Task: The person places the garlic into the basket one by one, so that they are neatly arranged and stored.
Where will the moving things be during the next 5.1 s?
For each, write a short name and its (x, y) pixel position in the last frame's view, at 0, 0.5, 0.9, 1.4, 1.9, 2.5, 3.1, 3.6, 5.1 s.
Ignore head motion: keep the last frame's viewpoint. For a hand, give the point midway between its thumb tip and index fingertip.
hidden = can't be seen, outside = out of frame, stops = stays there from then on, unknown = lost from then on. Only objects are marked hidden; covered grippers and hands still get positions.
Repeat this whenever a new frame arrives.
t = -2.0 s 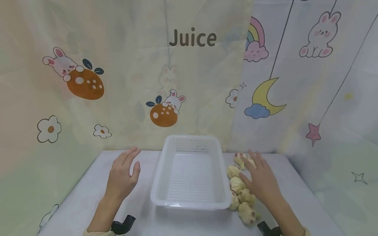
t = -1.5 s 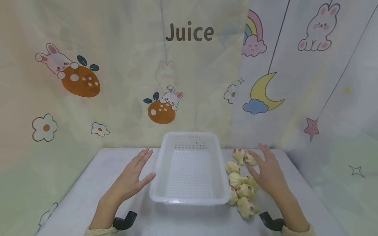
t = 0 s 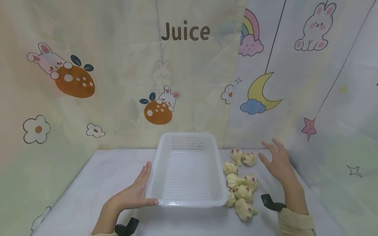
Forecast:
right hand: (264, 149) (260, 152) (259, 157) (259, 157) (256, 155) (253, 156) (253, 159) (252, 161) (258, 154)

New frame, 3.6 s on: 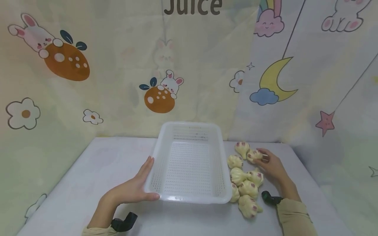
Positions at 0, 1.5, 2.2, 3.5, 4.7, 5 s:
garlic bulb with purple spots: (255, 156) (260, 149) (258, 143) (238, 145) (231, 149) (228, 150)
right hand: (258, 155) (266, 148) (265, 142) (244, 145) (237, 150) (234, 151)

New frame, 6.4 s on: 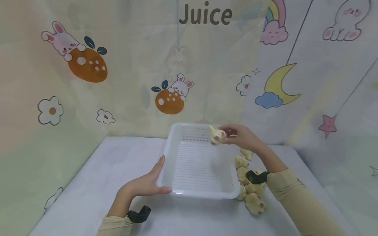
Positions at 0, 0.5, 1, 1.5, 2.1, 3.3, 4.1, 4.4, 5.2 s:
garlic bulb with purple spots: (217, 136) (203, 127) (198, 131) (193, 134) (190, 140) (185, 144) stops
right hand: (221, 136) (208, 129) (202, 133) (196, 137) (194, 142) (189, 146) (186, 145) stops

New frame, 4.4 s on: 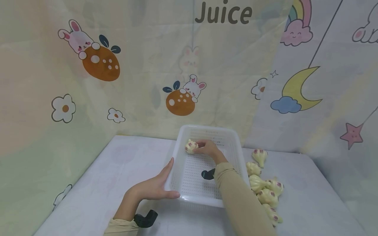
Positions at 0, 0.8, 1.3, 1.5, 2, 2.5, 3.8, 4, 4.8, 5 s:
right hand: (195, 148) (195, 147) (198, 140) (200, 137) (208, 132) (225, 132) (273, 158) (272, 160) (262, 166) (261, 166)

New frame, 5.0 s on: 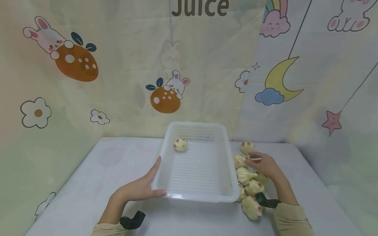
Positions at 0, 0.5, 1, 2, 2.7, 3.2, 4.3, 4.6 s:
garlic bulb with purple spots: (240, 162) (241, 162) (240, 161) (241, 161) (242, 161) (242, 160) (245, 153) (245, 152)
right hand: (249, 159) (245, 161) (244, 160) (242, 159) (245, 158) (246, 157) (249, 152) (249, 151)

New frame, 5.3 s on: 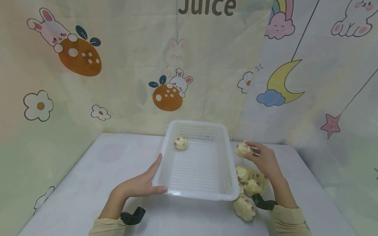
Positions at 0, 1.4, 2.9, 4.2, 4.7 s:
garlic bulb with purple spots: (243, 150) (233, 151) (229, 154) (200, 128) (198, 136)
right hand: (247, 149) (236, 151) (234, 154) (203, 127) (201, 135)

